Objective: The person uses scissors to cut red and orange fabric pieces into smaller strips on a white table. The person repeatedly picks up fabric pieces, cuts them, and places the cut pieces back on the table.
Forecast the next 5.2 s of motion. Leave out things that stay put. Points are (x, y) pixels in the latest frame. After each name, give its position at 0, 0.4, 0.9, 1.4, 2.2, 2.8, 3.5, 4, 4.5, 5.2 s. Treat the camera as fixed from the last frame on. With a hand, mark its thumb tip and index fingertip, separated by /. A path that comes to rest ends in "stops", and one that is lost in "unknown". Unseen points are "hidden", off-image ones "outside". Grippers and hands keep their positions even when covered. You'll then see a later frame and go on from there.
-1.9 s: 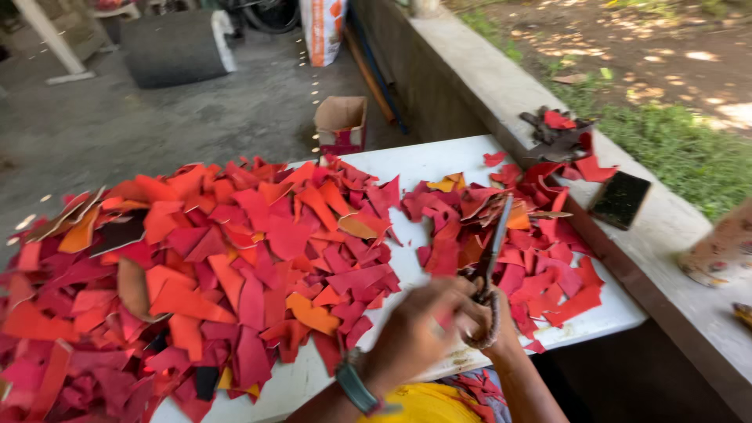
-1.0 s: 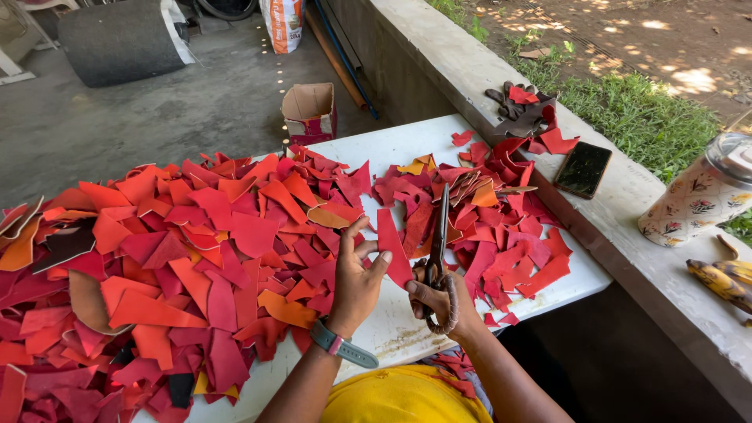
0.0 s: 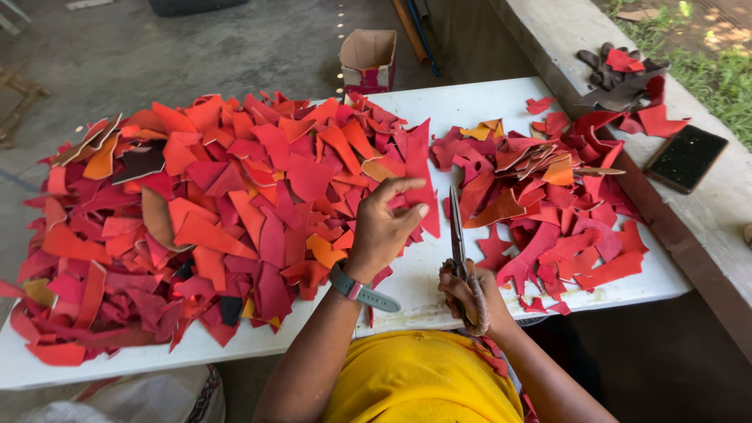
large metal scissors: (461, 264) (444, 266) (452, 263) (449, 262) (453, 257) (464, 253) (473, 259) (476, 262) (492, 255) (579, 228)
tapered crimson fabric strip: (422, 188) (404, 176) (425, 167) (437, 169) (444, 195) (467, 216) (489, 232) (342, 137) (339, 175) (323, 157)
left hand: (426, 204)/(424, 176) (422, 200)/(419, 164) (430, 201)/(427, 160) (435, 207)/(435, 164) (444, 226)/(446, 185) (457, 222)/(459, 184) (470, 243)/(471, 205) (314, 143)/(302, 118) (332, 175)/(321, 154) (472, 218)/(471, 205)
right hand: (445, 275)/(443, 280) (428, 291)/(427, 286) (436, 282)/(430, 278) (432, 274)/(429, 264) (437, 268)/(436, 276) (444, 267)/(442, 279) (448, 269)/(453, 284) (456, 262)/(454, 280) (473, 257)/(471, 279) (556, 233)/(545, 253)

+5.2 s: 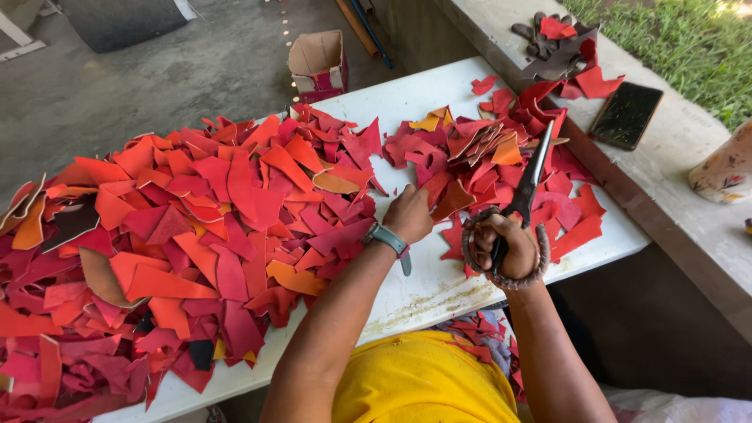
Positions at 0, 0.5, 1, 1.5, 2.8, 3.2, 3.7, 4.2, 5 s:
large metal scissors: (521, 209) (522, 209) (485, 221) (463, 226) (519, 210) (492, 219) (478, 219) (501, 218) (467, 222)
long orange-red fabric strip: (435, 188) (415, 214) (420, 240) (381, 200) (187, 171) (179, 180) stops
irregular crimson fabric piece: (430, 208) (430, 208) (430, 208) (430, 208) (430, 208) (407, 228) (407, 230) (400, 199) (400, 240)
left hand: (426, 213)/(424, 200) (401, 228)/(405, 215) (405, 215)/(407, 180) (384, 215)/(374, 178) (192, 174)/(174, 159) (420, 246)/(409, 220) (419, 256)/(402, 239) (393, 204)/(393, 192) (394, 225)/(389, 201)
right hand: (501, 217)/(495, 239) (496, 215)/(492, 235) (440, 257)/(449, 238) (416, 255)/(425, 248) (493, 220)/(485, 232) (466, 230)/(462, 245) (452, 233)/(449, 247) (455, 227)/(454, 243) (430, 249)/(432, 243)

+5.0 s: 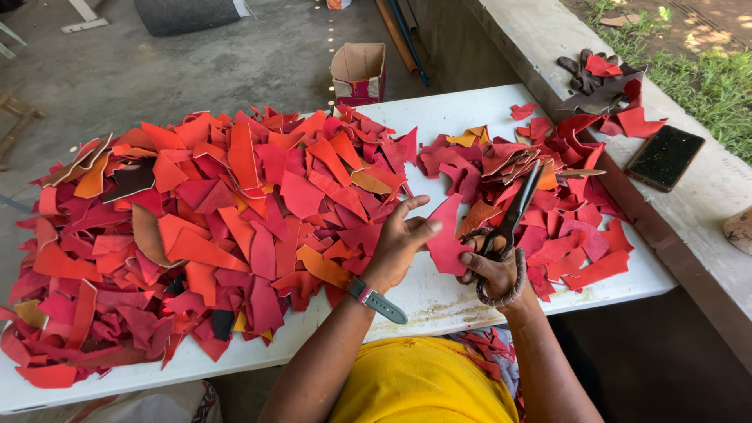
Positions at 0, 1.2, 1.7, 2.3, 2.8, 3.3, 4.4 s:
large metal scissors: (505, 233) (467, 246) (444, 253) (437, 257) stops
irregular crimson fabric piece: (445, 237) (410, 208) (408, 210) (406, 218) (406, 211) (407, 212) (400, 228)
left hand: (434, 226)/(431, 203) (396, 208)/(400, 202) (392, 202)/(397, 197) (394, 206)/(398, 200) (389, 213)/(395, 207) (380, 207)/(400, 199) (395, 203)/(405, 210)
right hand: (465, 254)/(467, 249) (448, 261)/(447, 273) (429, 268)/(434, 275) (425, 274)/(434, 284) (420, 272)/(427, 281) (419, 272)/(428, 283) (423, 276)/(432, 285)

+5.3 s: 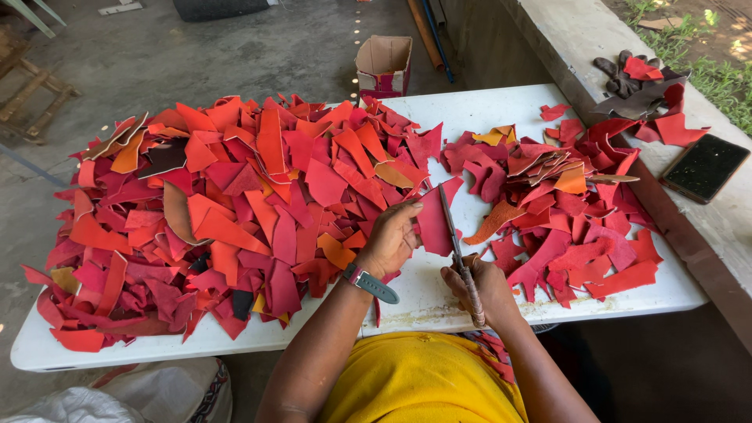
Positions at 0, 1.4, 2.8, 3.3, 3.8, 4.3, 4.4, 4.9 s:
large metal scissors: (458, 256) (454, 253) (464, 260) (466, 261) (468, 260) (468, 261) (468, 259) (476, 258)
irregular crimson fabric piece: (436, 217) (431, 207) (437, 174) (446, 174) (454, 168) (453, 172) (454, 173) (470, 199)
left hand: (415, 204)/(423, 203) (404, 209)/(423, 201) (439, 194)/(434, 159) (453, 198)/(444, 160) (459, 195)/(453, 158) (457, 199)/(451, 162) (459, 199)/(453, 161) (476, 226)/(472, 187)
right hand: (444, 271)/(455, 283) (438, 269)/(446, 282) (453, 280)/(448, 263) (449, 272)/(449, 273) (453, 266)/(449, 272) (450, 265)/(451, 280) stops

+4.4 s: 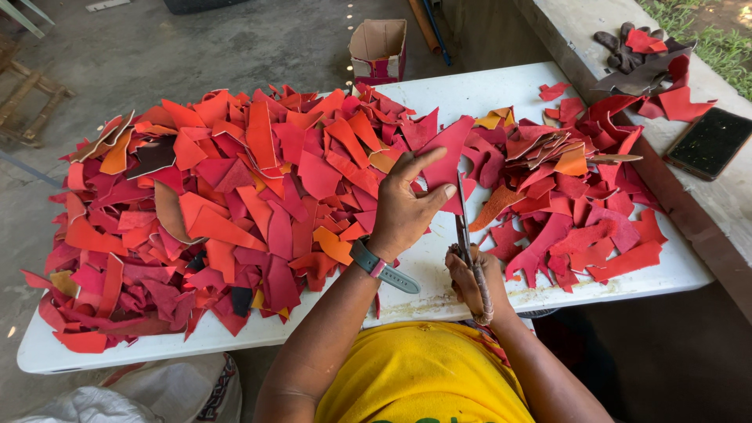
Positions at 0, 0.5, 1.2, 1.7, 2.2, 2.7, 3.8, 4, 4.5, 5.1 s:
large metal scissors: (465, 247) (474, 246) (481, 243) (487, 238) (493, 238) (517, 223) (562, 251) (558, 249) (553, 251) (551, 250)
irregular crimson fabric piece: (447, 160) (464, 186) (470, 208) (477, 211) (472, 217) (255, 116) (286, 135) stops
flared orange fabric piece: (495, 207) (495, 207) (495, 207) (495, 207) (495, 207) (495, 207) (480, 201) (465, 197) (459, 197) (446, 184)
left hand: (452, 187)/(445, 147) (471, 213)/(466, 174) (477, 214)/(475, 178) (484, 217)/(485, 182) (482, 220)/(478, 187) (276, 132)/(257, 102) (473, 216)/(473, 195) (463, 215)/(450, 174) (461, 227)/(435, 164) (445, 206)/(424, 154)
right hand: (447, 256)/(451, 272) (453, 254)/(453, 267) (461, 256)/(455, 267) (466, 254)/(465, 272) (466, 252)/(471, 269) (489, 235)/(487, 255) (538, 257)/(536, 279) (534, 255)/(529, 275) (528, 257)/(527, 276) (527, 258)/(526, 276)

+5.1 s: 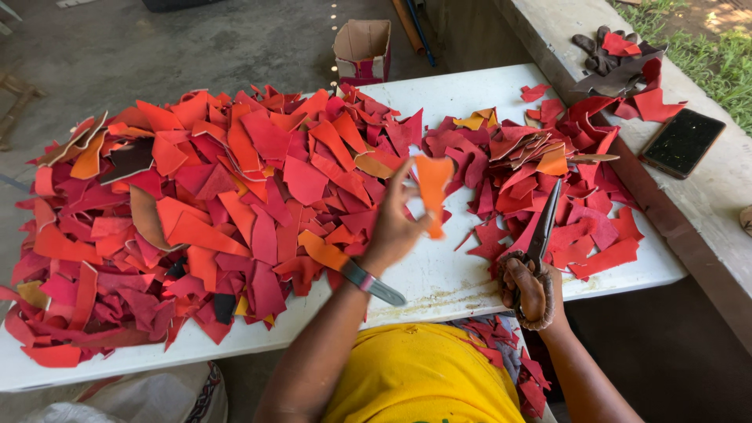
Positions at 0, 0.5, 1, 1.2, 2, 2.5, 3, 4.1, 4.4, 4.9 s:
large metal scissors: (536, 253) (545, 257) (557, 254) (577, 249) (575, 247) (561, 247) (550, 252) (542, 253) (537, 255) (534, 256)
flared orange fabric piece: (432, 188) (251, 111) (237, 114) stops
small crimson fabric scrap: (447, 217) (447, 217) (445, 195) (464, 287) hidden hidden hidden hidden hidden hidden
jagged star-shaped red fabric piece: (490, 240) (490, 240) (490, 240) (490, 240) (459, 227) (450, 225) (441, 218) (439, 228) (436, 225) (444, 232)
left hand: (432, 210)/(410, 158) (296, 142)/(289, 116) (437, 219)/(438, 215) (462, 265)/(467, 251) (450, 209)/(446, 216) (447, 233)/(439, 209) (415, 210)/(425, 196) (439, 231)/(432, 211) (423, 222)/(418, 208) (428, 225)/(427, 213)
right hand: (513, 261)/(512, 278) (523, 262)/(520, 282) (534, 258)/(528, 281) (559, 248)/(551, 267) (553, 251)/(545, 270) (541, 250)/(530, 267) (529, 253)/(522, 269) (518, 255)/(515, 275) (515, 256)/(510, 273) (512, 260)/(506, 274)

